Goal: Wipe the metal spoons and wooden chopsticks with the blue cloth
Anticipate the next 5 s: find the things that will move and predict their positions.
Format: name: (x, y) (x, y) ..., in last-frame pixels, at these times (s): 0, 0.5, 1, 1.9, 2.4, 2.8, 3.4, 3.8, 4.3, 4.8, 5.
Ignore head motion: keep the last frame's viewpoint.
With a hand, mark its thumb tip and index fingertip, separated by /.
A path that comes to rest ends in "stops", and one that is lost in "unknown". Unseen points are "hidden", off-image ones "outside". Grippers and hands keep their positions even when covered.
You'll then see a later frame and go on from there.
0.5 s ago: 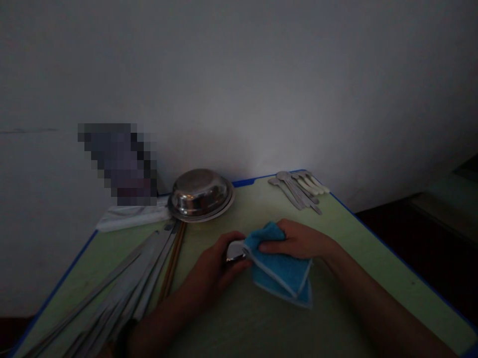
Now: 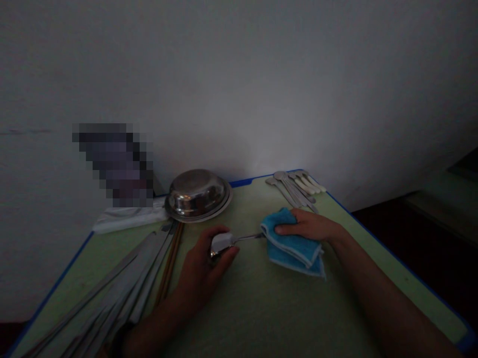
metal spoon: (243, 238) (245, 240) (244, 242) (244, 238) (226, 205) (211, 203) (233, 178) (287, 183) (284, 186) (282, 189) (281, 190)
blue cloth: (292, 245) (287, 250) (283, 253) (287, 245) (258, 255) (255, 291) (246, 282) stops
left hand: (232, 247)/(227, 233) (235, 250)/(231, 235) (234, 252)/(228, 236) (236, 251)/(227, 236) (220, 195)/(223, 201) (218, 175)/(218, 192) (234, 168)/(233, 171) (239, 201)/(240, 206) (247, 220)/(244, 223) (245, 229)/(242, 227) (240, 233)/(238, 232)
right hand: (275, 235)/(279, 239) (272, 237)/(275, 242) (268, 241)/(274, 245) (273, 235)/(274, 239) (251, 231)/(250, 238) (249, 281)/(240, 245) (239, 189)/(237, 191) (290, 189)/(289, 192) (284, 190)/(283, 191) (280, 194)/(282, 192) (279, 193)/(280, 189)

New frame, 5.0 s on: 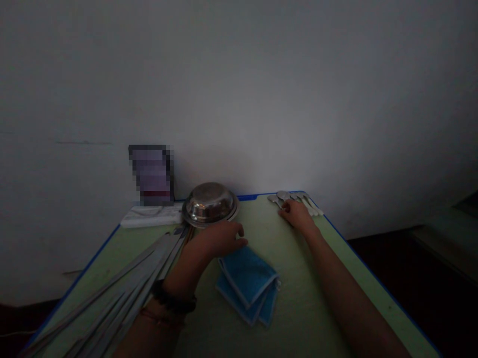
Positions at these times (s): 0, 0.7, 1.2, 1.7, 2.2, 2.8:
blue cloth: (249, 283) (243, 292) (243, 292) (244, 295) (229, 285) (254, 201)
wooden chopstick: (173, 283) (173, 283) (168, 286) (104, 282) (149, 236) (196, 216)
left hand: (245, 242)/(243, 241) (188, 246)/(188, 239) (187, 252)/(186, 247) (142, 253)/(137, 266) (169, 219)/(169, 232) (215, 210)/(208, 225)
right hand: (280, 212)/(282, 208) (226, 290)/(231, 263) (228, 292)/(232, 267) (231, 267)/(235, 261) (238, 243)/(236, 246) (257, 205)/(250, 199)

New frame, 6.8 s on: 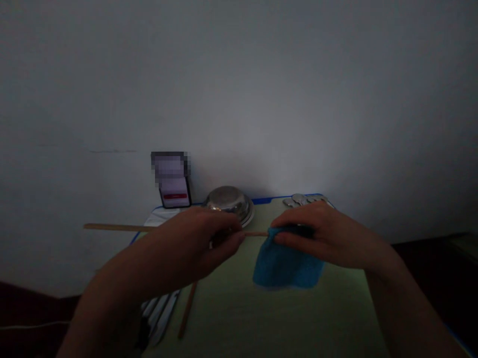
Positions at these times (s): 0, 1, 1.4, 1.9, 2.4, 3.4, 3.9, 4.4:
blue cloth: (288, 261) (290, 267) (291, 266) (291, 270) (292, 266) (283, 236) (282, 242) (281, 246)
wooden chopstick: (196, 231) (204, 231) (200, 234) (202, 232) (199, 234) (202, 237) (200, 238) (244, 258)
left hand: (244, 238)/(236, 246) (242, 243)/(231, 255) (249, 243)/(237, 258) (249, 246)/(233, 258) (247, 246)/(231, 260) (242, 229)/(243, 235) (240, 222)/(237, 232) (268, 248)/(256, 267)
right hand: (277, 241)/(268, 237) (276, 247)/(269, 245) (277, 246)/(270, 244) (275, 250)/(269, 248) (275, 247)/(271, 245) (285, 215)/(275, 214) unknown

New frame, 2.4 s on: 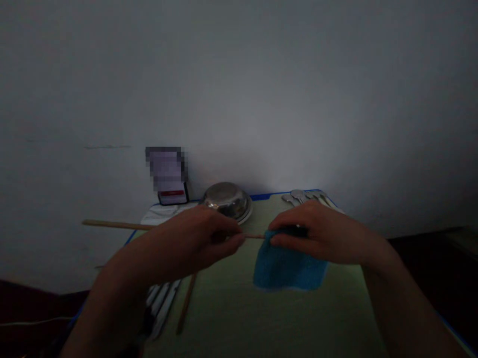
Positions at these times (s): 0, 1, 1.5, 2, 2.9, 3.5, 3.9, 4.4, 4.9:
blue cloth: (289, 263) (281, 233) (280, 238) (279, 242) (295, 227) (283, 236) (282, 237) (276, 240) (274, 238)
wooden chopstick: (196, 232) (199, 234) (197, 235) (242, 255) (276, 265) (281, 264) (282, 257) (285, 254) (283, 243)
left hand: (245, 243)/(229, 256) (240, 226)/(241, 232) (238, 219)/(234, 229) (266, 245)/(253, 263) (275, 274)/(275, 282) (280, 284)/(277, 296) (280, 281)/(278, 294) (275, 273)/(272, 298) (274, 268)/(269, 294)
right hand: (273, 244)/(268, 242) (283, 212)/(273, 211) unknown

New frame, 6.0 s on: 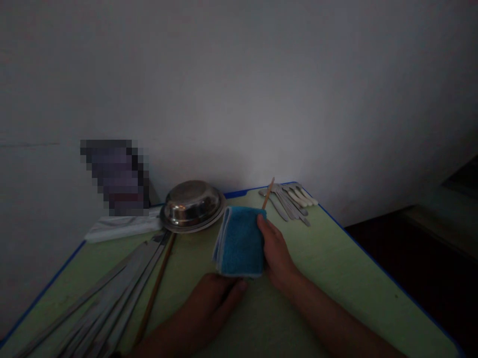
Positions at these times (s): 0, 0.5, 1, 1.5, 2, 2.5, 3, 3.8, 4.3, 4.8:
blue cloth: (240, 242) (241, 243) (237, 238) (240, 237) (244, 238) (247, 235) (247, 239) (247, 245) (245, 245) (237, 230)
wooden chopstick: (252, 246) (250, 246) (250, 244) (251, 247) (252, 253) (249, 259) (250, 261) (251, 260) (249, 261) (244, 265)
left hand: (244, 285)/(247, 291) (242, 283)/(243, 297) (240, 270)/(234, 302) (239, 273)/(232, 306) (247, 285)/(236, 311) (241, 282)/(236, 309) (245, 288)/(237, 308) (246, 291)/(235, 320) (248, 291)/(234, 320) (246, 288)/(239, 309)
right hand: (258, 216)/(248, 220) (259, 217)/(252, 219) (260, 217)/(248, 220) (256, 219)/(249, 216) (262, 216)/(254, 215) (267, 214)/(257, 215) (265, 217)/(256, 218) (268, 215)/(258, 219) (262, 215)/(254, 218) (252, 207)/(246, 214)

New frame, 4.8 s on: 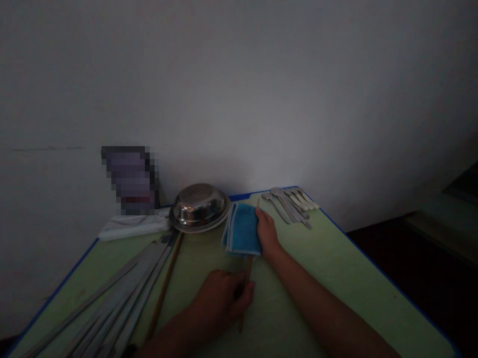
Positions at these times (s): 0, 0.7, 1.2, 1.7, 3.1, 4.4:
blue cloth: (243, 230) (240, 228) (239, 220) (185, 176) (159, 166) (215, 175)
wooden chopstick: (249, 263) (245, 261) (243, 253) (195, 193) (179, 167) (215, 158)
left hand: (252, 283)/(245, 303) (246, 286)/(249, 290) (242, 275)/(245, 288) (192, 219)/(195, 228) (176, 194)/(199, 184) (169, 220)/(164, 158)
right hand: (257, 208)/(251, 215) (254, 206)/(247, 213) (255, 194)/(249, 204) (195, 142)/(201, 159) (171, 137)/(175, 140) (215, 141)/(209, 147)

